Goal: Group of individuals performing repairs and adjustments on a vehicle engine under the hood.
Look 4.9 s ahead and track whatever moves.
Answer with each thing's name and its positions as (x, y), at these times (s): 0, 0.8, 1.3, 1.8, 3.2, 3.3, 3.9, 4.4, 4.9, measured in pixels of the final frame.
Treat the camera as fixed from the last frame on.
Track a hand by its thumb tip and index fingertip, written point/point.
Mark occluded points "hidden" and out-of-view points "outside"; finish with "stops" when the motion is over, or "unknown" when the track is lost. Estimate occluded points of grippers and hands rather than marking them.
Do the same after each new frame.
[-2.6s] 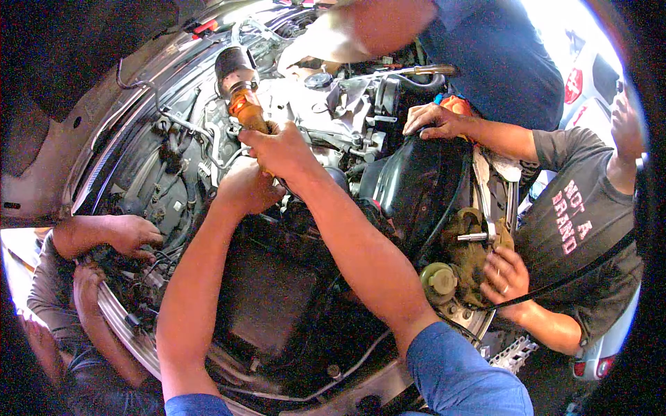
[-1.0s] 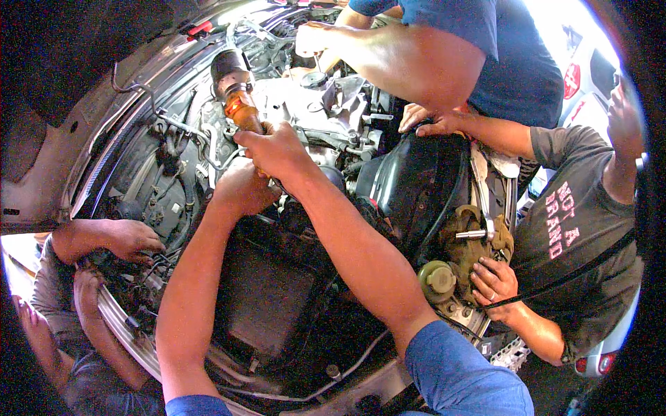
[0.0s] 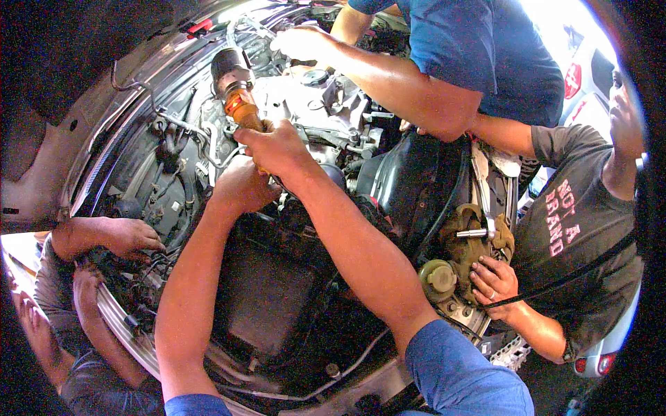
orange-handled corded work light: (238, 102) (249, 101) (313, 65) (295, 73) (283, 89) stops
left hand: (276, 192)/(266, 175) (277, 190)/(269, 171) (294, 178)/(292, 162) (291, 177)/(288, 164) (292, 187)/(297, 179) (292, 185)/(295, 177) (299, 187)/(301, 178) (293, 181)/(297, 174) (300, 181)/(301, 176)
right hand: (240, 135)/(251, 139) (249, 129)/(259, 134) (305, 82)/(315, 89) (271, 129)/(303, 98) (240, 274)/(240, 265) (237, 278)/(240, 270) (243, 281)/(243, 272) (230, 289)/(229, 278) (240, 284)/(238, 273)

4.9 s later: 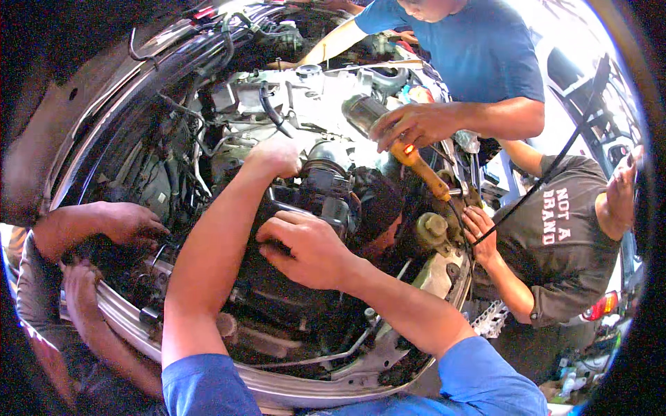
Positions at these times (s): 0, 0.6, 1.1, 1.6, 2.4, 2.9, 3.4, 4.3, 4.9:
orange-handled corded work light: (403, 150) (403, 150) (399, 149) (394, 155) (368, 52) (308, 42) (300, 61) (274, 74) (270, 77)
left hand: (299, 160)/(297, 157) (296, 163)/(294, 155) (297, 166)/(294, 157) (297, 167)/(296, 159) (297, 163)/(294, 159) (303, 118)/(308, 109) (267, 80)/(297, 82) (286, 97)/(294, 99) (287, 102)/(289, 98)
right hand: (269, 249)/(268, 237) (300, 208)/(303, 197) (401, 178)/(421, 155) (405, 182)/(420, 167) (377, 104)/(384, 96) (305, 84)/(318, 73) (295, 97)/(311, 85) (282, 113)/(294, 101) (294, 111)/(296, 95)

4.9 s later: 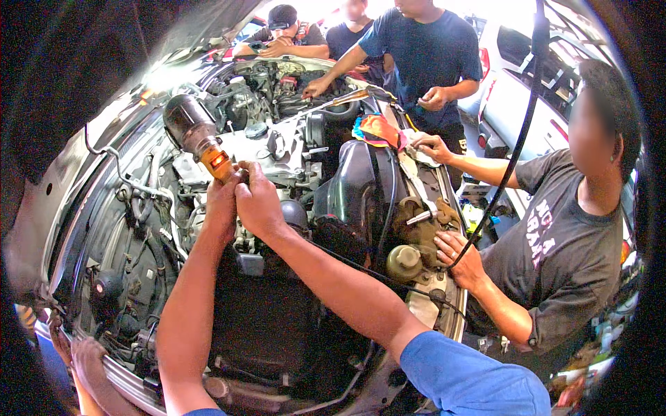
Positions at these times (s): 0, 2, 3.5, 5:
right hand: (243, 183)/(244, 165) (248, 346)/(249, 335) stops

